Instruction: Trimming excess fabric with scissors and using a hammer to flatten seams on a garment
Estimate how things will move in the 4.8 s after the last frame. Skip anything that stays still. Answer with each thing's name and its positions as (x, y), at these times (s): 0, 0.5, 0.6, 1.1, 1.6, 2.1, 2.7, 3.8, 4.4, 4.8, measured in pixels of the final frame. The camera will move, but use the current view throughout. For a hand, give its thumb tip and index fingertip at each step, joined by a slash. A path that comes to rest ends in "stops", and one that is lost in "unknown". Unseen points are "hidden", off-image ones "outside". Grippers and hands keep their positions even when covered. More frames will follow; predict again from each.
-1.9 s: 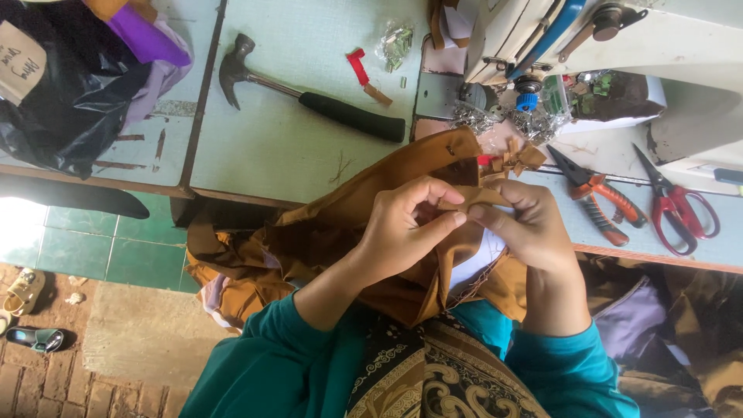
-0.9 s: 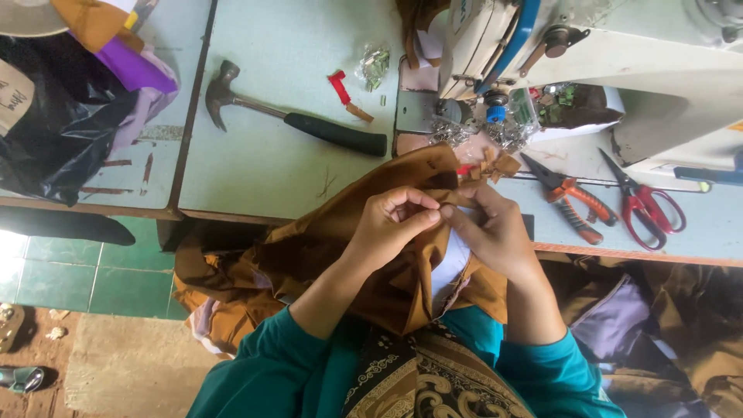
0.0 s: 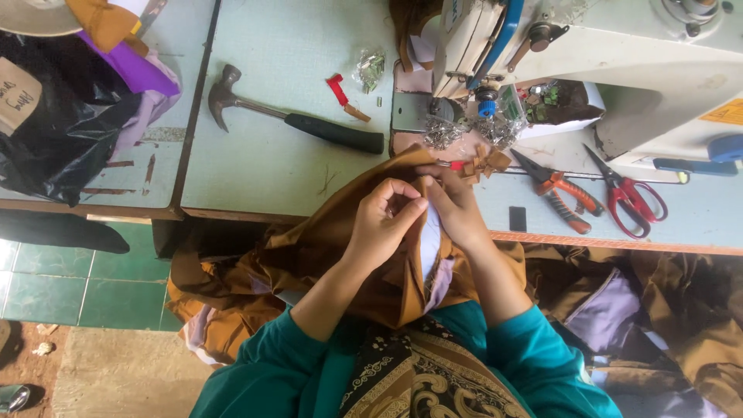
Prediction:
brown garment with lilac lining: (383, 265) (391, 249) (394, 247) (399, 253) (395, 248) (397, 247) (393, 254) stops
left hand: (423, 202)/(417, 195) (436, 188)/(438, 181) (437, 191)/(441, 184) (435, 193)/(441, 188) (437, 193)/(439, 185) (435, 187)/(437, 178) (432, 191)/(435, 176) (428, 186)/(433, 175) (429, 182)/(434, 168) (426, 190)/(427, 179)
right hand: (427, 177)/(417, 168) (544, 103)/(541, 102) (546, 99)/(540, 106) (546, 98)/(543, 92) (548, 92)/(546, 91) (546, 123)/(539, 120) (441, 195)/(446, 180) (435, 191)/(444, 189) (540, 205)/(568, 196) (560, 211)/(574, 208)

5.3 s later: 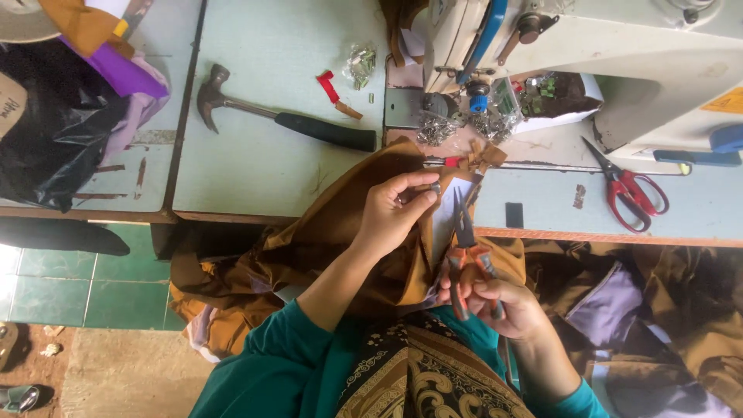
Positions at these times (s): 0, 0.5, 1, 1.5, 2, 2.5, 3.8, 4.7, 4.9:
orange-handled pliers: (468, 253) (462, 251) (460, 250) (455, 245) (456, 238) (473, 233) (471, 234) (463, 236) (473, 234)
left hand: (435, 194)/(436, 175) (439, 195)/(440, 175) (435, 195)/(438, 177) (426, 196)/(433, 182) (424, 190)/(432, 179) (427, 191)/(434, 176) (436, 196)/(444, 177) (428, 194)/(434, 177) (418, 191)/(427, 177)
right hand: (481, 290)/(464, 295) (480, 285)/(464, 294) (476, 275)/(461, 293) (459, 263)/(448, 284) (440, 255)/(451, 260) (461, 263)/(476, 256) (460, 258)/(479, 249) (454, 265)/(464, 268) (466, 266)/(461, 279)

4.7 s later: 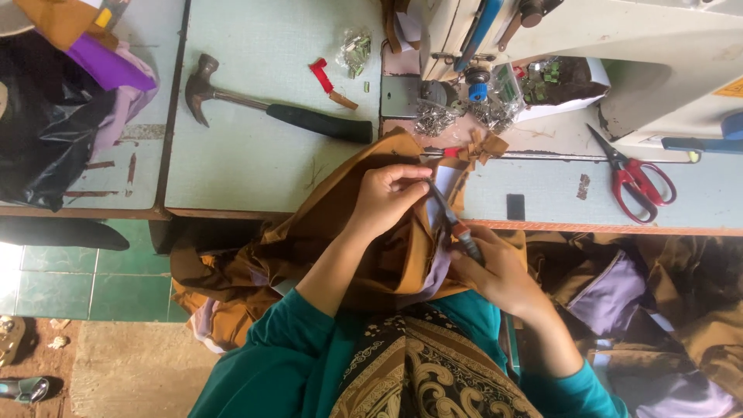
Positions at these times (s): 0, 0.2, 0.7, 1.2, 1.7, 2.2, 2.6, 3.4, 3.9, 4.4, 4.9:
brown garment with lilac lining: (388, 250) (386, 249) (380, 247) (377, 246) (375, 249) (375, 247) (366, 251) (356, 252) (368, 248) stops
orange-handled pliers: (460, 230) (470, 228) (559, 180) (557, 163) stops
claw hammer with black grip: (274, 110) (274, 110) (274, 110) (274, 110) (274, 110) (274, 110) (274, 110) (346, 106) (460, 218) (448, 214) (448, 215)
small metal hook fastener: hidden (419, 182) (404, 189) (397, 185) hidden hidden hidden hidden (391, 183) hidden hidden
left hand: (425, 187)/(431, 169) (414, 184)/(422, 170) (399, 190)/(409, 183) (396, 187)/(401, 181) (390, 183)/(392, 174) (389, 182)/(390, 177) (388, 181)/(381, 187) (389, 183)/(387, 168) (388, 189)/(384, 178) (387, 193)/(382, 165) (386, 195)/(382, 173)
right hand: (451, 259)/(462, 262) (463, 261)/(459, 274) (552, 198)/(564, 187) (508, 177)/(515, 160) (410, 178)/(399, 162) (397, 163)/(396, 150) (353, 138)/(364, 139) (353, 128)/(339, 98) (460, 237)/(452, 201) (450, 236)/(439, 199) (453, 237)/(444, 203)

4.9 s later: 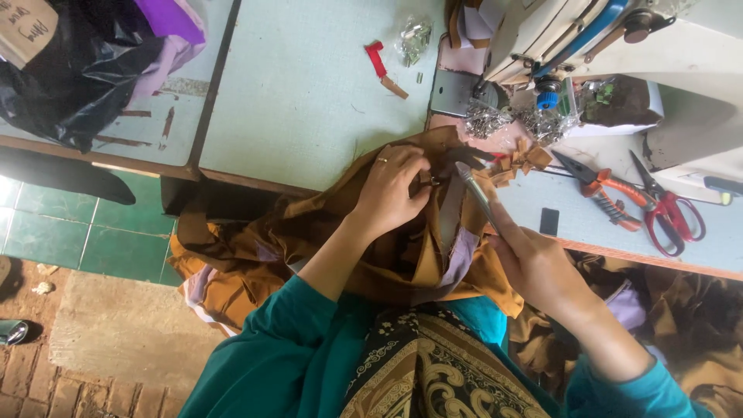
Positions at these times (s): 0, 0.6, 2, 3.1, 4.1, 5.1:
brown garment with lilac lining: (397, 244) (398, 245) (396, 242) (387, 241) (397, 254) (233, 254)
claw hammer with black grip: (492, 221) (493, 218) (487, 223) (331, 81) (324, 74) (324, 74)
left hand: (425, 190)/(426, 168) (428, 193)/(423, 166) (427, 193)/(422, 165) (432, 183)/(421, 184) (414, 194)/(406, 190) outside
right hand: (494, 242)/(491, 208) (494, 243)/(488, 203) (489, 244)/(485, 209) (344, 109)/(331, 80) (490, 171)/(493, 164) (416, 245)/(407, 244)

